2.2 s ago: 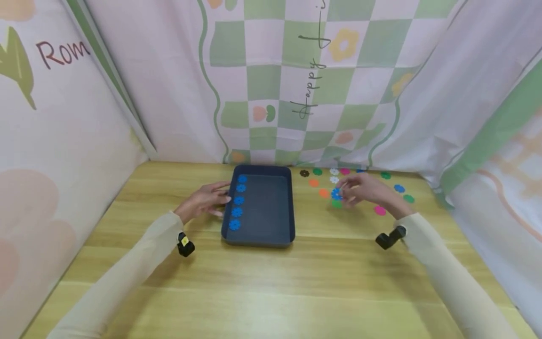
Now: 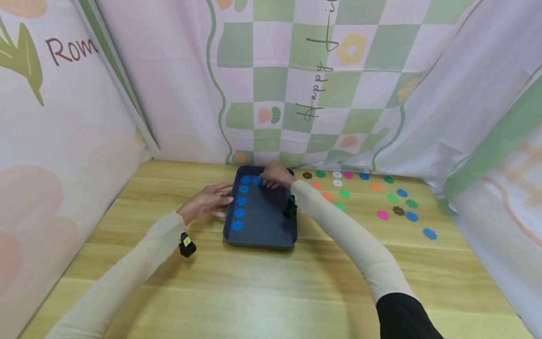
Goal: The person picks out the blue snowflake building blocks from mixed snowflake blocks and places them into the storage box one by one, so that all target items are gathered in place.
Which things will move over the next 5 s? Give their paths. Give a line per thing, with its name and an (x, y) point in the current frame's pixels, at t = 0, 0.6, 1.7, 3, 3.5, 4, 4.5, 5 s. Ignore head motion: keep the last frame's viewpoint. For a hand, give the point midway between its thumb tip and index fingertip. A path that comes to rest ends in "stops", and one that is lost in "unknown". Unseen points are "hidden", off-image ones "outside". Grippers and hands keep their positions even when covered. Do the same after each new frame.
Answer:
blue snowflake block: (430, 234) (430, 234) hidden hidden hidden hidden (363, 202) (320, 188)
right hand: (273, 179) (292, 166) (383, 180) unknown

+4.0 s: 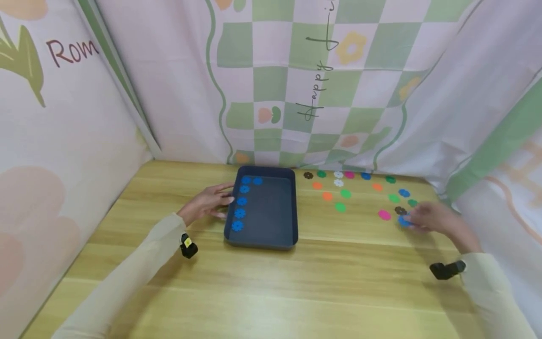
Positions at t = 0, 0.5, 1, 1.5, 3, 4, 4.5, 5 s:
blue snowflake block: hidden (364, 202) (321, 188) (288, 182) (257, 190) stops

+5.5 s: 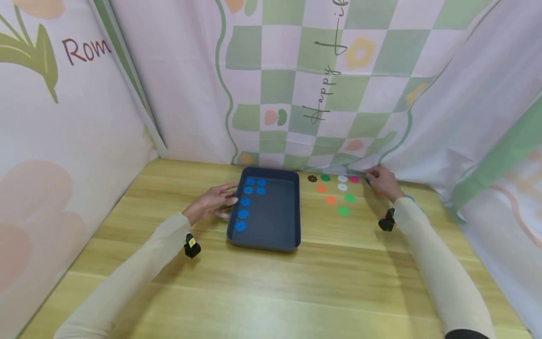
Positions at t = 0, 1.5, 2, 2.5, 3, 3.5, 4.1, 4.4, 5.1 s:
blue snowflake block: (368, 180) (362, 180) (340, 176) (289, 180) (263, 193) (262, 201) stops
right hand: (379, 175) (372, 184) (351, 176) (304, 177) (278, 190) (276, 198) (274, 201) (275, 203) (290, 192)

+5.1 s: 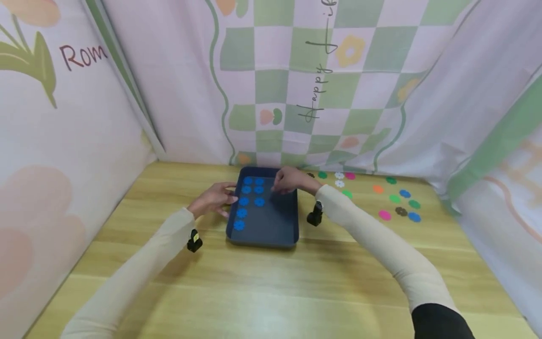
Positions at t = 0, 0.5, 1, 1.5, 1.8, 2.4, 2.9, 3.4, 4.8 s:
blue snowflake block: (405, 194) (405, 194) (405, 194) (405, 194) (405, 194) (405, 192) (408, 188) (376, 173) (260, 211)
right hand: (286, 190) (321, 175) (358, 171) (394, 174) (413, 176) (417, 192) (416, 187) (390, 169) (274, 206)

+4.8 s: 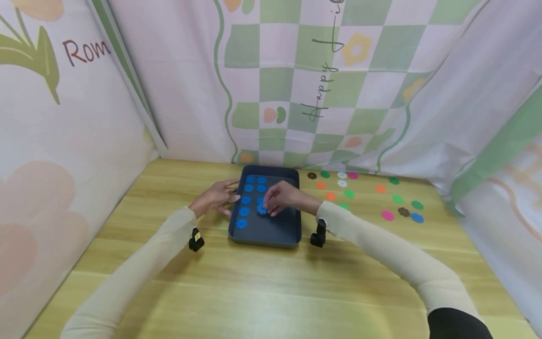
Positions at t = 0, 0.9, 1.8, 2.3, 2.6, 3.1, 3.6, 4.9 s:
blue snowflake block: (417, 218) (417, 218) (417, 218) (417, 218) (417, 216) (418, 214) (356, 193) (259, 223)
right hand: (276, 205) (274, 203) (380, 181) unknown

